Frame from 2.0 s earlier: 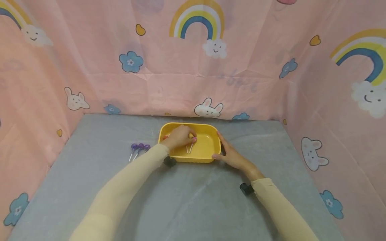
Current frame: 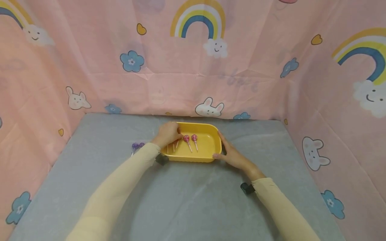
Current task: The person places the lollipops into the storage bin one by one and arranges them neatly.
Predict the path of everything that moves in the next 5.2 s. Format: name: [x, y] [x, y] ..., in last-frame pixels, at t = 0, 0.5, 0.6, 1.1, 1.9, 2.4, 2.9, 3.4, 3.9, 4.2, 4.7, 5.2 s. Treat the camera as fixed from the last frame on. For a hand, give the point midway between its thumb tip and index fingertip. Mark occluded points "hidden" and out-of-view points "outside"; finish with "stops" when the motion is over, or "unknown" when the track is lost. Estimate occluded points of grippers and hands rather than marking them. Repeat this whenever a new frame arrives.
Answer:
left hand: [187, 136] [188, 135] [188, 135] [192, 134] [193, 137] [199, 134] [201, 137] [199, 138] [199, 138] [196, 126] [156, 128] [143, 144]

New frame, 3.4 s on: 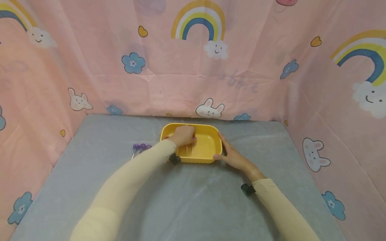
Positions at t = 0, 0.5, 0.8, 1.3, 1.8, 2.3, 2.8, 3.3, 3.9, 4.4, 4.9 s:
purple lollipop: [134, 149] [134, 149] [134, 149] [134, 149] [135, 149] [136, 148] [151, 129] [180, 119] [201, 130] [204, 134] [203, 137]
left hand: [199, 139] [199, 139] [197, 127] [157, 129] [144, 145] [143, 145] [158, 126] [186, 116] [207, 126] [210, 130] [209, 134]

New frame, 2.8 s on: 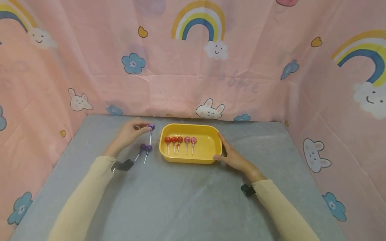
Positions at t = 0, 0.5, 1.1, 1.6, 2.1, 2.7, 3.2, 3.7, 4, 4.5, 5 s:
purple lollipop: [151, 130] [180, 119] [201, 130] [204, 135] [203, 137] [202, 139] [202, 141] stops
left hand: [158, 126] [186, 116] [207, 127] [210, 131] [210, 134] [209, 136] [209, 139] stops

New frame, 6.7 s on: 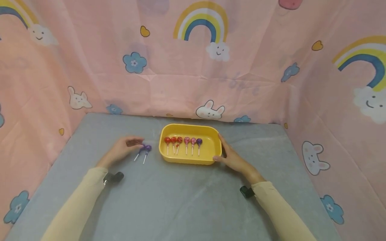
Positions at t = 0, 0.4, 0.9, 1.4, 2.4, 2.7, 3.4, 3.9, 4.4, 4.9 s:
purple lollipop: [141, 149] [141, 149] [141, 147] [152, 130] [186, 124] [194, 126] [206, 132] [208, 137] [207, 140] [207, 142]
left hand: [150, 142] [150, 145] [149, 143] [160, 126] [193, 119] [201, 121] [212, 128] [214, 133] [214, 136] [214, 139]

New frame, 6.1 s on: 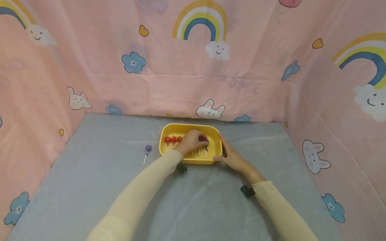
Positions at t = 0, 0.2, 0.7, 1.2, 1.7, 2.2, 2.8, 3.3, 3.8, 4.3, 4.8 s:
left hand: [213, 142] [213, 142] [213, 141] [213, 141] [213, 141] [214, 139] [197, 126] [168, 128] [158, 140] [156, 145] [157, 146]

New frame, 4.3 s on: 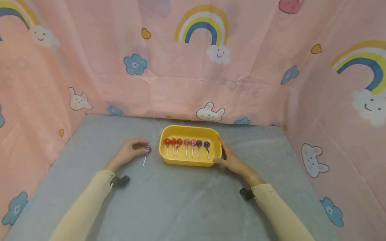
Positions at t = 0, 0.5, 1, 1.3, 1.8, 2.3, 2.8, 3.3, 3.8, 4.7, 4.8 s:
purple lollipop: [148, 152] [148, 151] [149, 149] [152, 141] [168, 130] [189, 126] [205, 130] [212, 135] [214, 138] [213, 145] [214, 146]
left hand: [156, 146] [156, 148] [157, 145] [161, 137] [177, 126] [197, 121] [212, 127] [219, 132] [222, 135] [221, 142] [221, 142]

